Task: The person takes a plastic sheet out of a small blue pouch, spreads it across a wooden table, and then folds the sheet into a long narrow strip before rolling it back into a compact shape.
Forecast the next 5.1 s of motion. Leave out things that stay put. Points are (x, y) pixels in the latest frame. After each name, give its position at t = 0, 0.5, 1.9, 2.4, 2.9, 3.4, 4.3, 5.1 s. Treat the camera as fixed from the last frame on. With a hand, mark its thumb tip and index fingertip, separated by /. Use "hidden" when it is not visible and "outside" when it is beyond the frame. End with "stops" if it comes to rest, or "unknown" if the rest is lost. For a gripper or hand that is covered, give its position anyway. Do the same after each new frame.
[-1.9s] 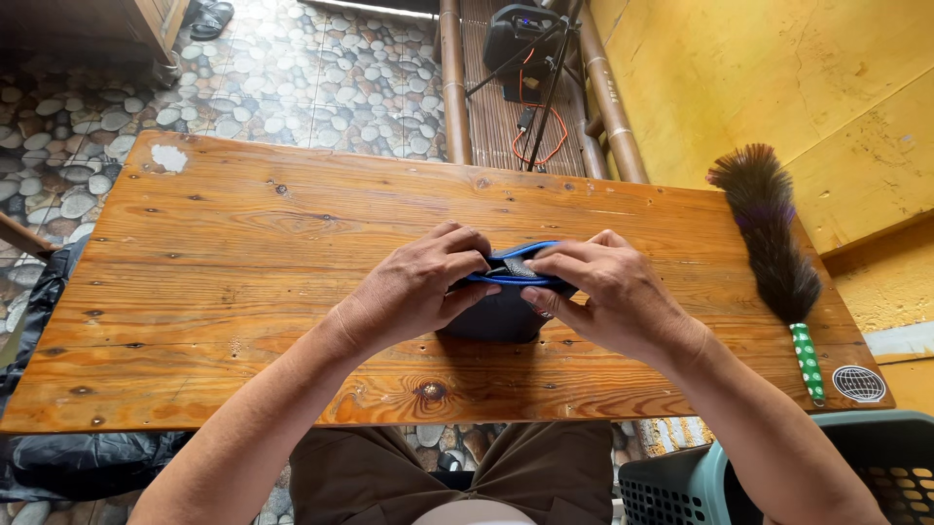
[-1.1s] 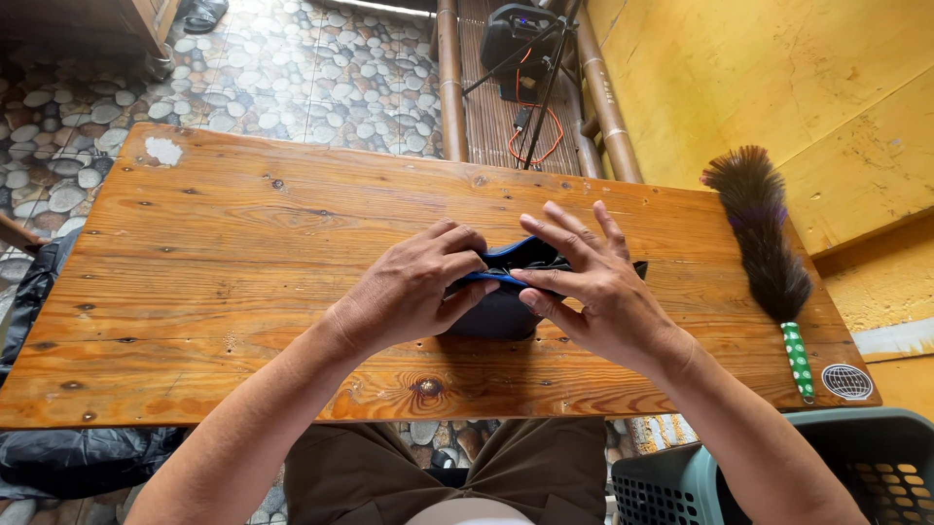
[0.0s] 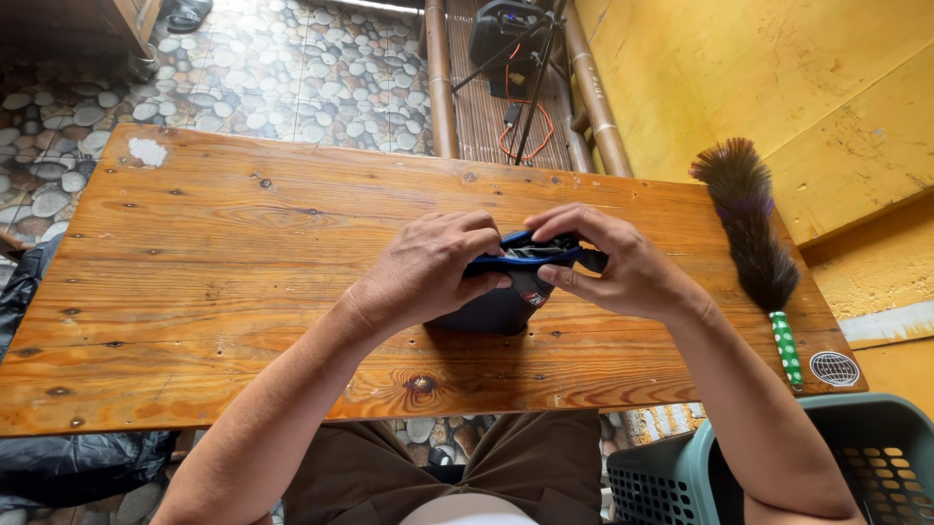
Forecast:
dark navy pouch with blue zipper: (499, 293) (501, 291) (484, 297) (481, 298) (480, 296) (472, 301) stops
left hand: (500, 280)/(491, 259) (497, 279)/(486, 260) (477, 280)/(471, 225) (472, 272)/(467, 264) (473, 266)/(454, 272) (463, 276)/(461, 271) (469, 269)/(470, 253) (421, 264)/(437, 258)
right hand: (542, 269)/(535, 234) (555, 257)/(553, 263) (509, 269)/(517, 264) (512, 269)/(519, 263) (511, 269)/(520, 266) (474, 274)/(477, 254) stops

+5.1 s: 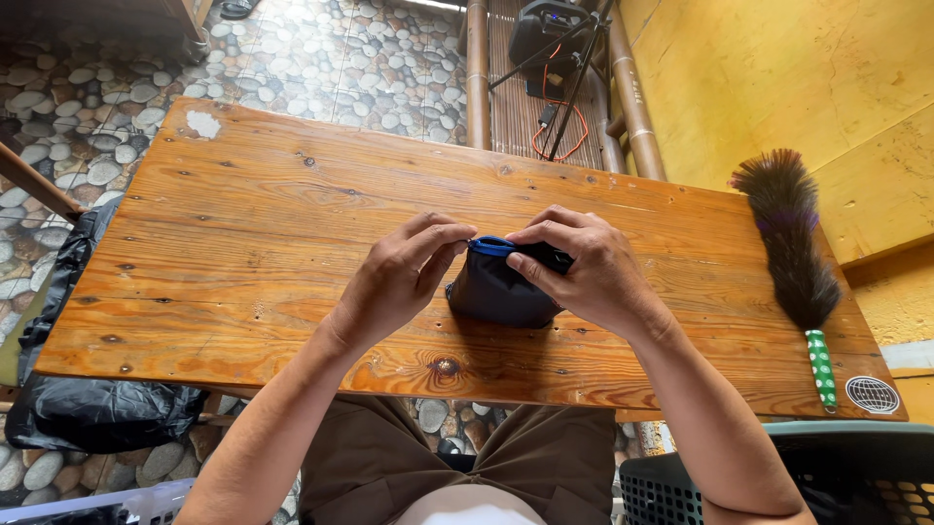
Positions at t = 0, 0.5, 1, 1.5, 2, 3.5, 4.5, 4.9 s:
left hand: (459, 245)/(476, 240) (464, 238)/(485, 236) (471, 243)/(486, 236) (485, 238)/(495, 210) (497, 274)/(495, 233) (493, 251)/(476, 243) (466, 237)/(453, 235) (517, 277)/(525, 247)
right hand: (511, 256)/(509, 244) (510, 257)/(509, 246) (511, 258)/(509, 246) (514, 259)/(512, 247) (515, 258)/(512, 250) (478, 230)/(489, 230) (540, 266)/(535, 243) (536, 268)/(533, 249)

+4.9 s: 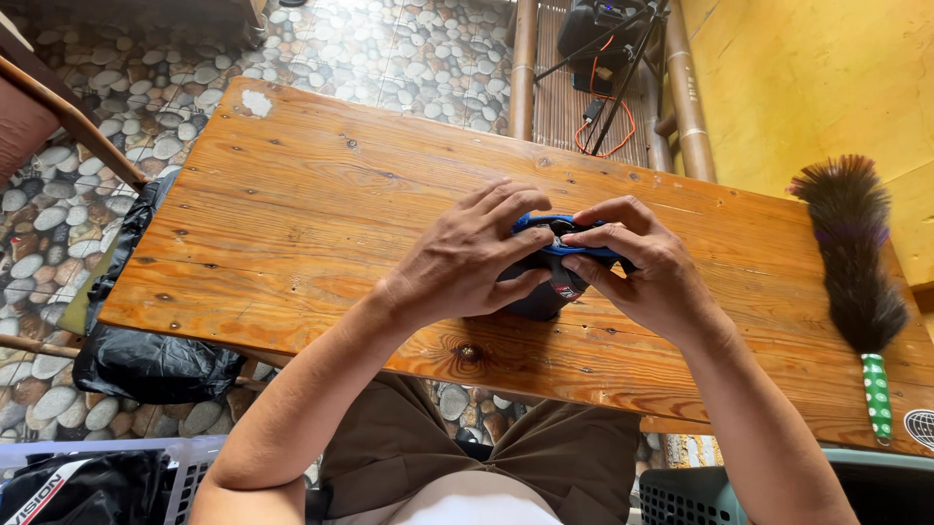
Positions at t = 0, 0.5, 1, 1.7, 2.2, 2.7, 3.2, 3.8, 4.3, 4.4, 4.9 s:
dark navy pouch with blue zipper: (534, 274) (541, 278) (541, 280) (489, 269) (427, 267) (347, 272) (313, 272) (314, 269) (314, 265) (316, 262) (342, 261)
left hand: (546, 267)/(557, 237) (543, 269)/(539, 262) (543, 265)/(529, 261) (487, 255)/(480, 216) (445, 240)/(434, 212) (343, 248)/(329, 236) (310, 240)/(295, 207) (313, 229)/(305, 219) (302, 270)/(270, 223) (308, 261)/(276, 214) (346, 248)/(322, 222)
right hand: (567, 260)/(565, 241) (575, 258)/(567, 250) (578, 271)/(570, 225) (524, 242)/(517, 230) (470, 221)/(462, 209) (384, 223)/(369, 211) (350, 213)/(333, 201) (322, 202)/(329, 202) (326, 209)/(334, 210) (332, 206)/(337, 209) (348, 230)/(351, 210)

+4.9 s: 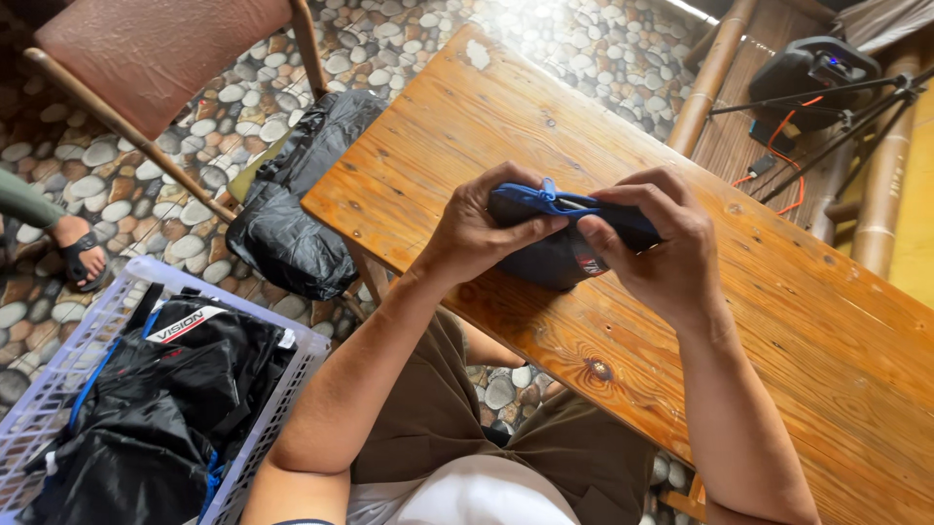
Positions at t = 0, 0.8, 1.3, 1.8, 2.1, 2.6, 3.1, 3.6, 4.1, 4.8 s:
dark navy pouch with blue zipper: (555, 241) (609, 273) stops
left hand: (558, 229)/(547, 197) (610, 252)/(608, 226) (614, 255)/(610, 231) (612, 257)/(609, 236) (617, 261)/(614, 234) (616, 258)/(618, 239) (617, 255)/(617, 236) (614, 246)/(610, 228) (623, 252)/(624, 231) (612, 252)/(612, 232)
right hand: (583, 215)/(593, 198) (647, 257)/(657, 241) (642, 263)/(646, 255) (644, 249)/(654, 234) (645, 246)/(651, 247) (647, 248)/(653, 214) (638, 236)/(632, 247) (661, 227)/(660, 245) (675, 236)/(666, 249) (661, 286)/(659, 251)

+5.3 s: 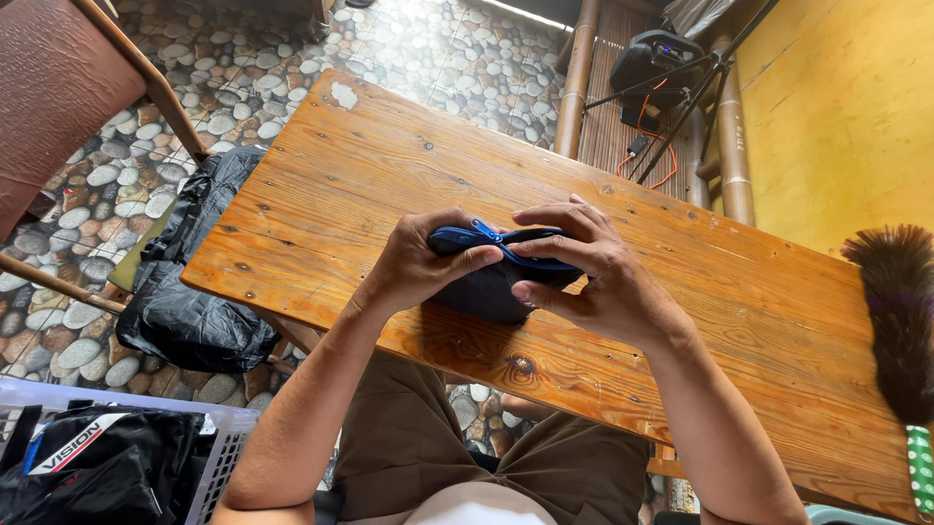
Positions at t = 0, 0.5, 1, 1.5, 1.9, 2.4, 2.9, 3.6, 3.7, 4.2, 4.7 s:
dark navy pouch with blue zipper: (493, 276) (493, 276) (494, 275) (498, 273) (498, 272) (498, 271) (497, 272) (515, 280) stops
left hand: (493, 256)/(482, 244) (494, 254)/(487, 244) (497, 252)/(490, 242) (497, 246)/(491, 242) (500, 246)/(491, 241) (494, 246)/(488, 239) (495, 246)/(488, 243) (538, 270)/(544, 244) (538, 267)/(541, 250) (535, 263)/(529, 252) (532, 261)/(529, 249)
right hand: (517, 288)/(510, 255) (529, 284)/(542, 242) (551, 264)/(558, 230) (558, 258)/(555, 237) (559, 262)/(568, 259) (555, 255)/(556, 231) (554, 247)/(547, 238) (555, 254)/(572, 213) (553, 254)/(571, 215) (551, 262)/(569, 211) (548, 255)/(548, 233)

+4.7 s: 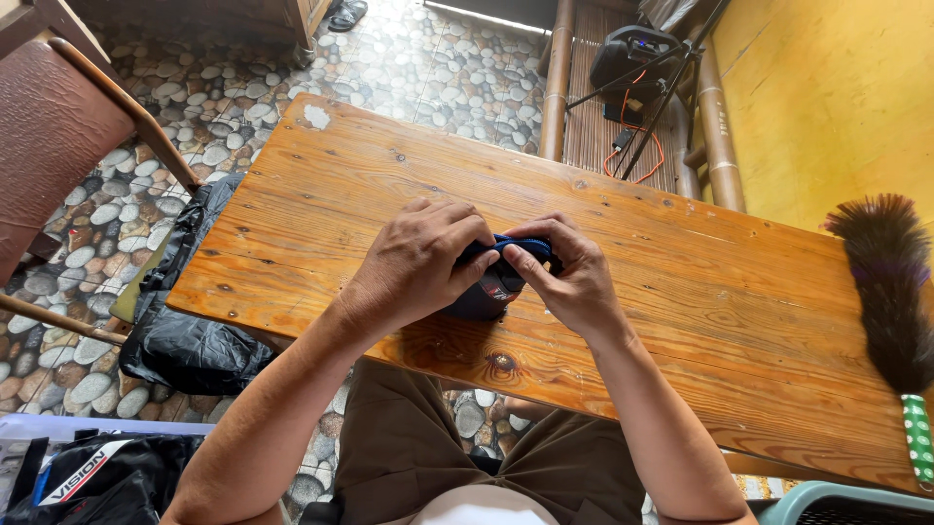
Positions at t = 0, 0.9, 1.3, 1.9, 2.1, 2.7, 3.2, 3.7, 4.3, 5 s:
dark navy pouch with blue zipper: (482, 279) (471, 279) (467, 275) (460, 278) (459, 276) (462, 273) (461, 274) (465, 278) (477, 288) (530, 226)
left hand: (490, 257)/(486, 246) (486, 246)/(489, 242) (480, 249)/(481, 226) (465, 249)/(471, 235) (425, 241)/(442, 228) (427, 237)/(436, 233) (439, 232)/(454, 230) (473, 227)/(479, 233) (532, 233)/(537, 233) (509, 247)/(480, 206)
right hand: (508, 251)/(507, 230) (493, 261)/(500, 235) (475, 268)/(489, 229) (477, 252)/(484, 232) (480, 252)/(484, 234) (479, 250)/(485, 231) (478, 253)/(485, 233) (479, 255)/(487, 233) (480, 263)/(495, 241) (589, 207)/(588, 203)

